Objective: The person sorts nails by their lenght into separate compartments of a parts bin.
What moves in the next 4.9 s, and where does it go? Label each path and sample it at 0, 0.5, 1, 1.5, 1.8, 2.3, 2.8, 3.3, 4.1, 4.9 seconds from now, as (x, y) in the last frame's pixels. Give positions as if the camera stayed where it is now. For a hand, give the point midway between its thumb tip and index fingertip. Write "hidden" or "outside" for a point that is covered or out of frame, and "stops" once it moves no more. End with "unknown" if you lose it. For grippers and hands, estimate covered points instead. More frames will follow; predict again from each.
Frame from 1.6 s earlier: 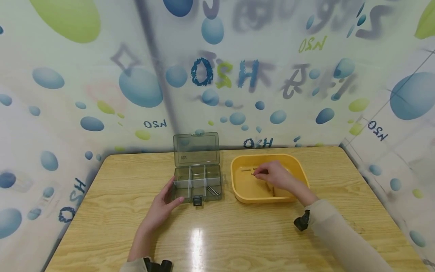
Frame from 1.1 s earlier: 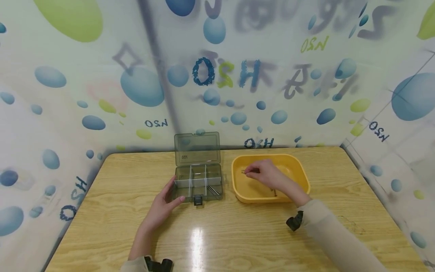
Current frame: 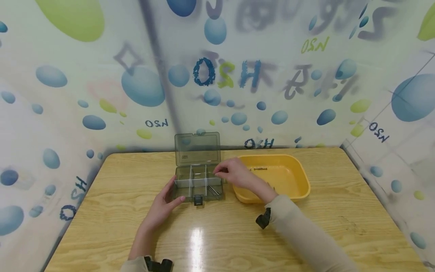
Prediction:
long metal nail: (215, 174) (211, 177) (211, 181) (214, 190) (214, 190) (214, 190) (214, 190) (214, 190) (214, 190) hidden
right hand: (211, 175) (207, 177) (205, 180) (214, 176) (226, 172) (249, 170) (260, 167) (261, 168) (261, 173) (257, 173)

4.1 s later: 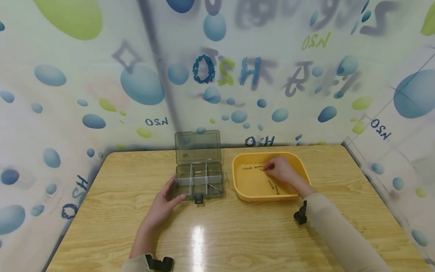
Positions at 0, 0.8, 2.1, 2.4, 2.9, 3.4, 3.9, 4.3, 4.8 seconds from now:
short dark metal nail: (262, 169) (259, 169) (239, 166) (232, 166) (218, 169) (207, 173) (199, 176) (199, 177) hidden
right hand: (261, 171) (258, 171) (237, 167) (231, 168) (216, 171) (205, 173) (197, 179) (198, 177) (220, 172)

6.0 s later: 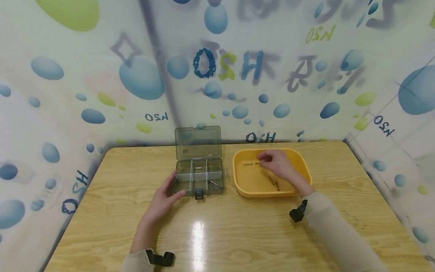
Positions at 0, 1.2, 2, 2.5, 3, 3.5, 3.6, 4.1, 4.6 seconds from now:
dark metal nail: (259, 162) (259, 164) (259, 167) (260, 166) (259, 164) (256, 165) (254, 165) (247, 166) (239, 167)
right hand: (255, 162) (257, 164) (258, 168) (257, 167) (257, 165) (253, 166) (253, 166) (246, 168) (238, 169)

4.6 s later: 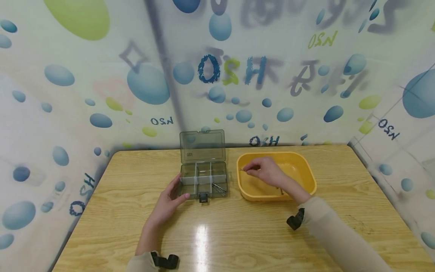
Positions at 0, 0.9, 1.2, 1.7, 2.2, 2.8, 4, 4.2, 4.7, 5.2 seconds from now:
dark metal nail: (243, 170) (215, 173) (205, 177) (202, 177) (205, 191) stops
right hand: (242, 172) (214, 176) (202, 179) (199, 178) (208, 173) (223, 164) (248, 164) (250, 165) (249, 167) (249, 169)

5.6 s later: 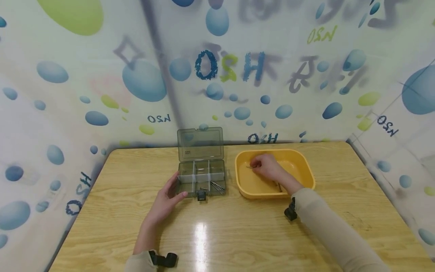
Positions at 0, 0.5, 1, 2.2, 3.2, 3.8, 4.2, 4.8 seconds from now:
thin metal nail: (251, 167) (251, 168) (250, 167) (235, 161) (199, 175) (202, 187) stops
right hand: (248, 168) (248, 169) (248, 169) (232, 162) (197, 176) (201, 175) (212, 171) (235, 169)

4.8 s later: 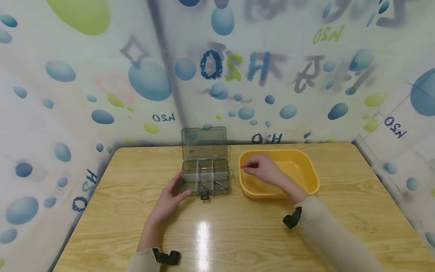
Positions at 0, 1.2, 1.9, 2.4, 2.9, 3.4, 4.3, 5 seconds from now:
gray metal nail: (278, 182) (278, 182) (279, 180) (276, 181) (272, 179) (262, 176) (245, 171) (222, 170)
right hand: (239, 169) (274, 178) (273, 182) (273, 182) (268, 181) (260, 177) (242, 172) (220, 171)

